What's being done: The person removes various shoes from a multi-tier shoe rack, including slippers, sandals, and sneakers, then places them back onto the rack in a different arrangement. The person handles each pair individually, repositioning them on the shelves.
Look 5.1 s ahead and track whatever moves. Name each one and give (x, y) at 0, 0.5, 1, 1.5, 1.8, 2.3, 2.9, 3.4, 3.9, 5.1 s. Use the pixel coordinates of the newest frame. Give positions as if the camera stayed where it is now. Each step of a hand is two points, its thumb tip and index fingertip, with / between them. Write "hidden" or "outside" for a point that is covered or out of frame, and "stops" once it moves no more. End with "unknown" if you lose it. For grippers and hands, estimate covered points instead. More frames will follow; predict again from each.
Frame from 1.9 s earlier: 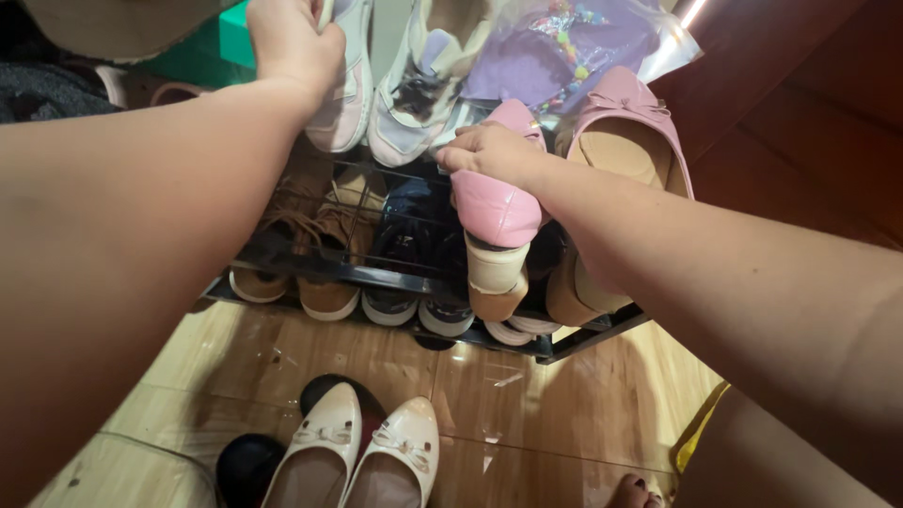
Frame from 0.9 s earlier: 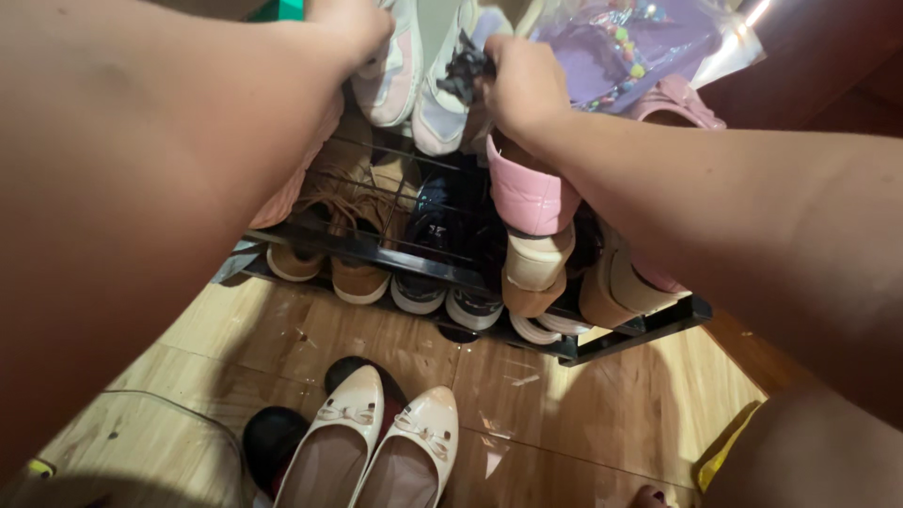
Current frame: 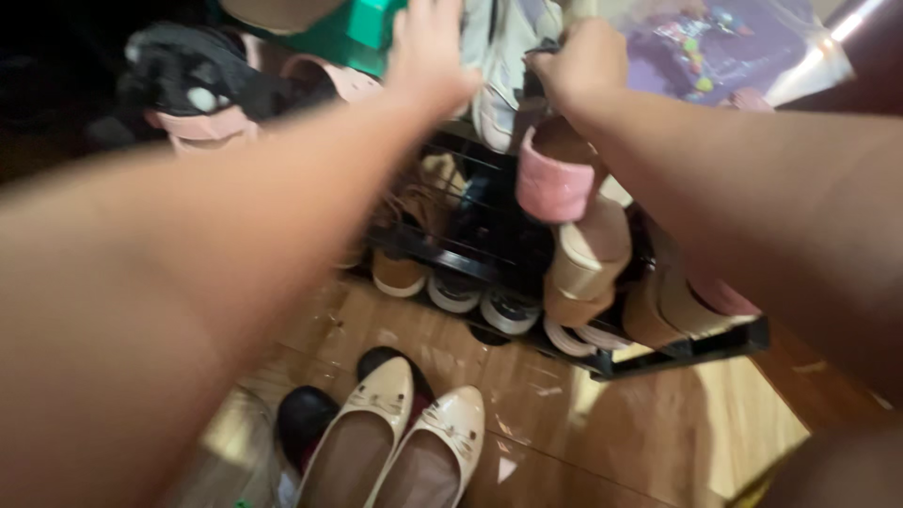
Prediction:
white and grey sneaker (right foot): (473, 35) (446, 43) stops
white and grey sneaker (left foot): (516, 63) (547, 49) (538, 52) stops
pink ballet flat (left foot): (560, 155) (560, 155) (531, 173) (598, 166) (644, 207) (632, 196) (634, 207) (635, 222) stops
pink ballet flat (right foot): (771, 157) (771, 157) (771, 157) (771, 157) (771, 157) (763, 221) (752, 222) (738, 235) (752, 236) (752, 236)
cream pointed flat (left foot): (356, 444) (356, 444) (356, 444) (356, 444) (356, 444) (356, 444) (356, 444) (356, 444) (356, 444) (422, 151)
cream pointed flat (right foot): (433, 459) (433, 459) (433, 459) (433, 459) (433, 459) (433, 459) (433, 459) (433, 459) (433, 459) (470, 209)
left hand: (472, 69)/outside (551, 21)/outside (540, 131)/(534, 139) (580, 131)/(575, 144) (652, 151)/(630, 195) (624, 191)/(613, 206) (641, 223)/(605, 205) (398, 256)/(393, 247) (371, 398)/(357, 396) (431, 241)/(406, 218)
right hand: (531, 57)/(555, 48) (557, 83)/(549, 44) (563, 100)/(552, 62) (695, 108)/(687, 74) (668, 168)/(653, 127) (662, 200)/(692, 161) (661, 282)/(684, 211) (698, 231)/(698, 177) (497, 417)/(477, 388) (516, 378)/(498, 350)

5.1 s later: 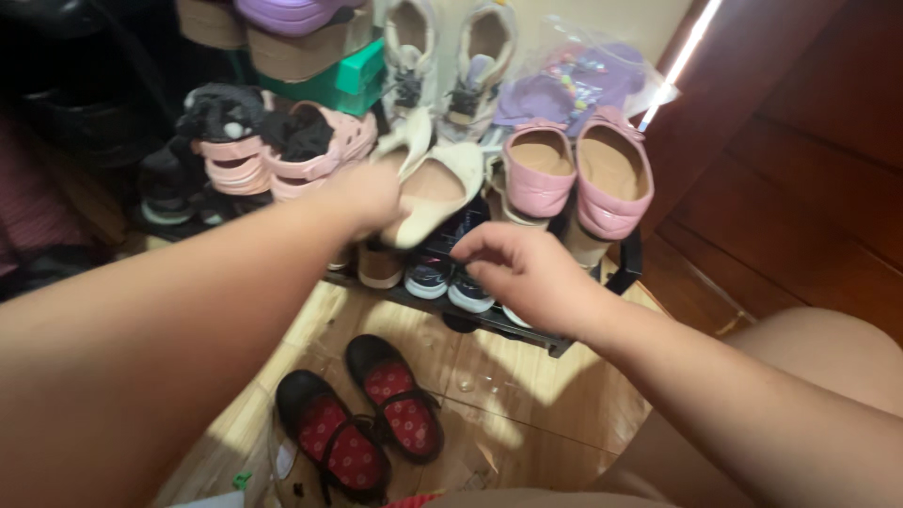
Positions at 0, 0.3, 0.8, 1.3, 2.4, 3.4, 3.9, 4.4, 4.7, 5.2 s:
cream pointed flat (left foot): (397, 155) (366, 184) (368, 191) (372, 235) stops
black strap shoe with red insole (left foot): (332, 435) (332, 435) (332, 435) (332, 435) (330, 427) (355, 406) (362, 425) (375, 402) (407, 366) (394, 274)
black strap shoe with red insole (right foot): (394, 397) (394, 397) (394, 397) (394, 397) (394, 397) (412, 367) (433, 351) (447, 328) (468, 295) (460, 256)
left hand: (407, 218)/(387, 205) (418, 244)/(384, 224) (432, 235)/(410, 227) (433, 196)/(424, 175) (391, 444)/(376, 436) (386, 351)/(379, 360) (407, 302)/(388, 314) (420, 275)/(397, 276) (424, 274)/(415, 231) (374, 228)/(396, 209)
right hand: (467, 270)/(454, 256) (475, 302)/(461, 290) (479, 303)/(463, 284) (460, 276)/(482, 210) (489, 272)/(467, 299) (504, 273)/(458, 308) (479, 299)/(454, 317) (433, 360)/(445, 276) (466, 326)/(465, 257) (468, 283)/(472, 226)

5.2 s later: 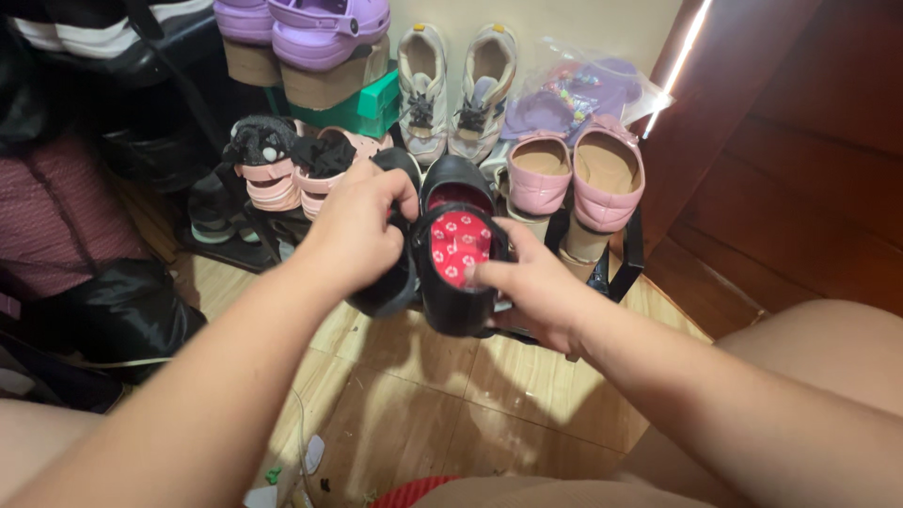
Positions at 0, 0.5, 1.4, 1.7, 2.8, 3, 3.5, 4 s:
black strap shoe with red insole (left foot): (385, 240) (394, 166) (396, 171) stops
black strap shoe with red insole (right foot): (457, 246) (446, 185) stops
left hand: (386, 229)/(405, 211) (396, 169)/(411, 159) (385, 175)/(404, 200) (388, 178)/(404, 212) (386, 186)/(377, 217) (388, 181)/(399, 216) (397, 181)/(407, 206) (386, 228)/(373, 224)
right hand: (469, 274)/(475, 226) (444, 184)/(473, 167) (432, 215)/(456, 188) (435, 214)/(461, 191) (443, 236)/(484, 193) (446, 232)/(479, 190) (443, 236)/(486, 183) (445, 232)/(458, 202)

